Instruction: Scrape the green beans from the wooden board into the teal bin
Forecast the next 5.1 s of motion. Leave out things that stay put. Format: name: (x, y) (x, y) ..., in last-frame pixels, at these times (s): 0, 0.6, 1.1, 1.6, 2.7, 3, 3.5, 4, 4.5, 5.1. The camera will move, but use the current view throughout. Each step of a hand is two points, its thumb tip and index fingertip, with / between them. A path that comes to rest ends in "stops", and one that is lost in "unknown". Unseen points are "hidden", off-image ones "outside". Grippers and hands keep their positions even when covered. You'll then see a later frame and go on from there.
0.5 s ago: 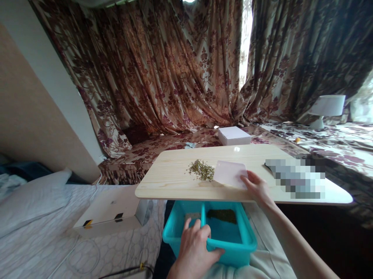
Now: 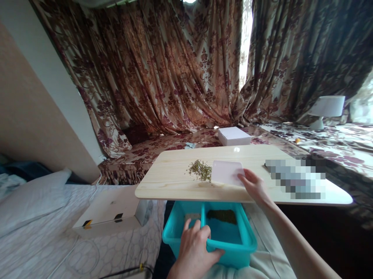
translucent white plastic scraper: (227, 173) (225, 171) (225, 172) (225, 172) (222, 174) (220, 174) (218, 178) (226, 184) (245, 169) (239, 173)
right hand: (237, 173)/(236, 170) (234, 171)/(233, 169) (234, 172)/(233, 170) (234, 171)/(233, 170) (232, 173)/(232, 171) (229, 173)/(229, 172) (227, 177)/(226, 177) (238, 183)/(236, 182) (257, 172)/(255, 169) (249, 174)/(247, 172)

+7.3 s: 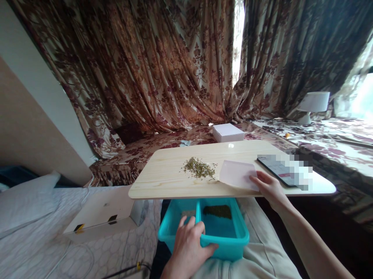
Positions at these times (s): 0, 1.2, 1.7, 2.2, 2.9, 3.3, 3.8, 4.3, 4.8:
translucent white plastic scraper: (238, 174) (231, 171) (230, 171) (228, 172) (231, 174) (237, 184) (230, 186) (224, 172) (224, 182)
right hand: (249, 176)/(248, 173) (242, 171)/(240, 170) (240, 172)/(239, 169) (239, 172)/(238, 171) (242, 173)/(240, 173) (249, 187)/(250, 184) (242, 188)/(242, 186) (232, 172)/(232, 172) (235, 182)/(235, 179)

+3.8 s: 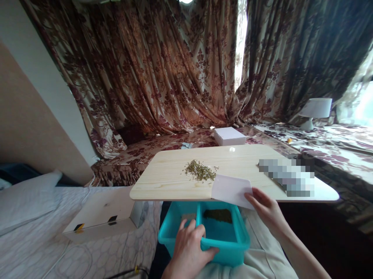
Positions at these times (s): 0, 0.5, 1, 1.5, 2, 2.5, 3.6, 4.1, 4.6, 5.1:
translucent white plastic scraper: (232, 190) (225, 175) (225, 186) (227, 181) (227, 181) (227, 181) (235, 169) (235, 168) (232, 170) (230, 172)
right hand: (244, 192)/(243, 190) (234, 176)/(233, 175) (236, 185)/(236, 183) (237, 184)/(239, 181) (236, 183)/(238, 182) (236, 183)/(240, 184) (245, 171)/(244, 170) (245, 170)/(244, 169) (240, 172)/(240, 170) (240, 175)/(240, 174)

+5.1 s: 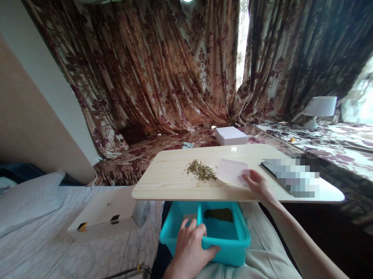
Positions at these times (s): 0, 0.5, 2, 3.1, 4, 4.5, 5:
translucent white plastic scraper: (233, 172) (230, 174) (236, 178) (231, 177) (229, 184) (223, 180) (240, 178)
right hand: (243, 175)/(242, 174) (240, 175)/(240, 175) (245, 179)/(245, 179) (241, 177)/(241, 177) (241, 185)/(239, 184) (232, 179)/(231, 180) (251, 181)/(252, 179)

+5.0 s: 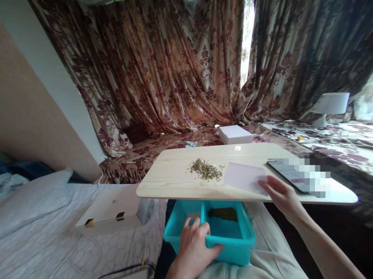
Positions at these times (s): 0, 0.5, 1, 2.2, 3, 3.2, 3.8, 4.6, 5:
translucent white plastic scraper: (245, 177) (240, 175) (242, 174) (241, 175) (241, 176) (241, 176) (243, 172) (239, 171) (237, 174)
right hand: (257, 181)/(258, 179) (252, 176)/(252, 175) (254, 176)/(254, 175) (254, 176)/(254, 175) (254, 176)/(252, 175) (254, 176)/(252, 175) (255, 174)/(254, 173) (249, 173)/(248, 171) (248, 175)/(248, 175)

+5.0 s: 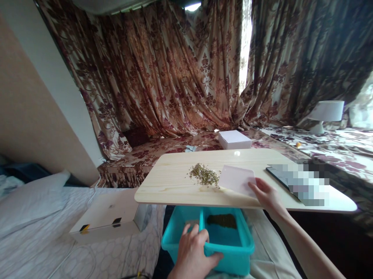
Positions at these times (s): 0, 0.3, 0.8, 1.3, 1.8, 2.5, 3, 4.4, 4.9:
translucent white plastic scraper: (237, 180) (238, 182) (238, 184) (237, 181) (238, 178) (237, 180) (237, 183) (235, 190) (237, 185)
right hand: (247, 181)/(247, 181) (249, 184)/(248, 183) (249, 186)/(248, 184) (247, 183)/(247, 182) (248, 180)/(248, 178) (246, 182)/(246, 181) (248, 184)/(247, 183) (246, 192)/(247, 191) (250, 188)/(249, 186)

